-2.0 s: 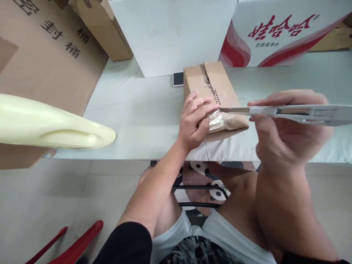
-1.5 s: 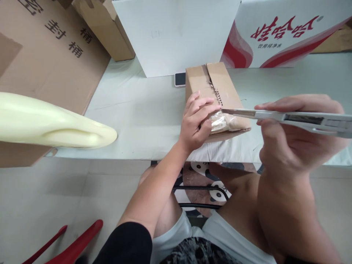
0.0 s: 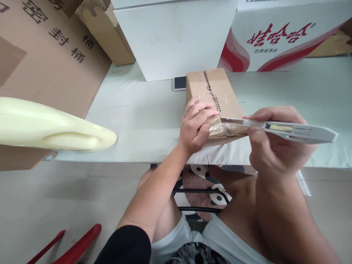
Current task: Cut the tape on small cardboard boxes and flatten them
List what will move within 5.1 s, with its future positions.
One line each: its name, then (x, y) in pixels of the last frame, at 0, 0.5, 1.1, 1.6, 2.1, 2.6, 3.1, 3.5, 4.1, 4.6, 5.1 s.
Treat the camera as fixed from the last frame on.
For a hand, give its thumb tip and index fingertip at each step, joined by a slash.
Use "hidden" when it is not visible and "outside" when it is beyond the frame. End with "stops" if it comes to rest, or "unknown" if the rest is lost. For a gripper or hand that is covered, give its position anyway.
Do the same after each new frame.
white utility knife: (281, 129) (281, 145) (284, 143) (292, 152) (287, 147) (309, 147) (305, 139) (316, 135) (325, 126) (311, 132) (325, 125)
right hand: (248, 130)/(251, 123) (254, 142)/(258, 142) (247, 117)/(235, 134) (276, 123)/(258, 146) (250, 120)/(245, 143) (283, 116)/(278, 146) (272, 112)/(274, 143) (287, 108)/(286, 141) (290, 101)/(289, 135) (258, 113)/(274, 141) (285, 104)/(289, 136)

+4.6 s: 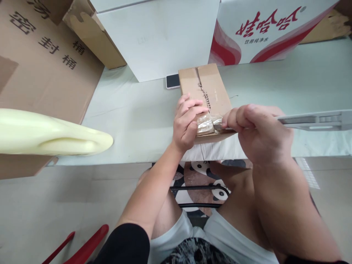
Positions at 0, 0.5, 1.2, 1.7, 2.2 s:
white utility knife: (289, 121) (302, 114) (312, 117) (303, 116) (228, 115)
left hand: (196, 122)/(208, 112) (196, 122)/(207, 112) (215, 140)/(205, 98) (178, 118)/(169, 95) (179, 112)/(172, 97)
right hand: (238, 106)/(257, 133) (261, 95)/(272, 127) (282, 92)/(281, 126) (311, 84)/(291, 117) (227, 121)/(227, 115)

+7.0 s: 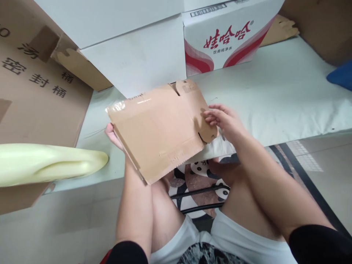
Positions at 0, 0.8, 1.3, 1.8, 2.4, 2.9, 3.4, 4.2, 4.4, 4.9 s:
small brown cardboard box: (162, 131) (298, 22) (337, 44) (277, 39) stops
small brown cardboard box: (85, 70) (85, 70) (85, 70) (85, 70) (85, 70) (83, 75) (114, 110) (162, 144) (166, 135) (167, 124)
left hand: (111, 121)/(130, 110) (111, 118)/(122, 108) (120, 111)/(131, 103) (120, 111)/(131, 102) (85, 131)/(94, 126) (87, 129)/(99, 128) (74, 159)/(78, 159) unknown
right hand: (210, 111)/(209, 109) (286, 89)/(281, 95) (326, 87)/(334, 83) (303, 59)/(304, 55) (147, 95)/(146, 94) (73, 82)/(73, 81) (120, 112)/(122, 113) (197, 151)/(197, 151) (199, 142)/(197, 136) (187, 131)/(188, 108)

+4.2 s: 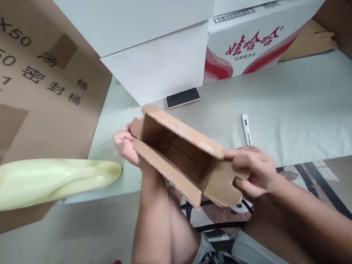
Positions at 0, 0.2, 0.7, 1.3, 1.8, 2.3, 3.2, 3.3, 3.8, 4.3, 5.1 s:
white utility knife: (247, 130) (247, 130) (247, 130) (247, 130) (247, 130) (247, 130) (247, 130) (247, 130) (234, 132) (280, 149) (259, 171)
small brown cardboard box: (184, 158) (187, 148) (186, 136) (188, 142) (176, 129) (187, 111) (191, 125) (193, 127) (192, 128) (201, 128) (200, 126)
right hand: (233, 172)/(236, 174) (234, 160)/(234, 154) (218, 147)/(226, 123) (224, 140)/(221, 122) (224, 143)/(216, 124) (216, 154)/(212, 129) (216, 149)/(205, 136) (226, 136)/(215, 127) (235, 135)/(234, 127) (285, 136)/(257, 140) (226, 152)/(226, 157)

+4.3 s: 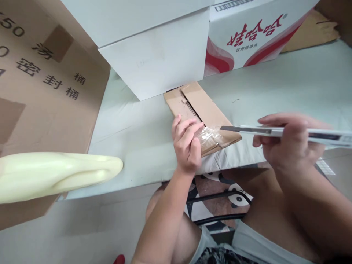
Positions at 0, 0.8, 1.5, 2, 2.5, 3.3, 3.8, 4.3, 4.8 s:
white utility knife: (286, 133) (263, 157) (257, 157) (262, 157) (263, 159) (276, 153) (321, 111) (280, 115) (279, 100)
left hand: (193, 137)/(204, 127) (198, 136)/(208, 126) (198, 136)/(207, 126) (196, 137)/(207, 127) (197, 136)/(208, 128) (196, 136)/(209, 126) (202, 134)/(210, 125) stops
right hand: (291, 119)/(261, 127) (229, 140)/(229, 145) (226, 140)/(227, 146) (230, 141)/(232, 148) (232, 142)/(238, 151) (230, 139)/(229, 135) (232, 108)/(231, 116) (221, 121)/(227, 126) (223, 119)/(228, 122)

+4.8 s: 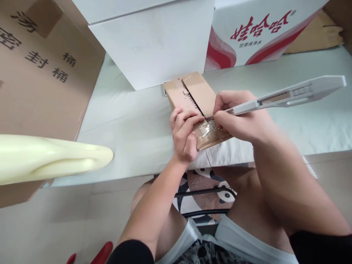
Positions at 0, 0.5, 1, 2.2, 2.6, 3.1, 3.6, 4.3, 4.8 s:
white utility knife: (272, 99) (261, 108) (268, 104) (279, 104) (273, 107) (281, 97) (268, 100) (276, 90) (280, 82)
right hand: (216, 116)/(221, 119) (211, 119)/(218, 123) (211, 118)/(221, 122) (221, 123)/(228, 124) (218, 125)/(226, 128) (222, 123)/(234, 125) (219, 127)/(231, 128) (220, 126)/(236, 126) (221, 121)/(242, 121)

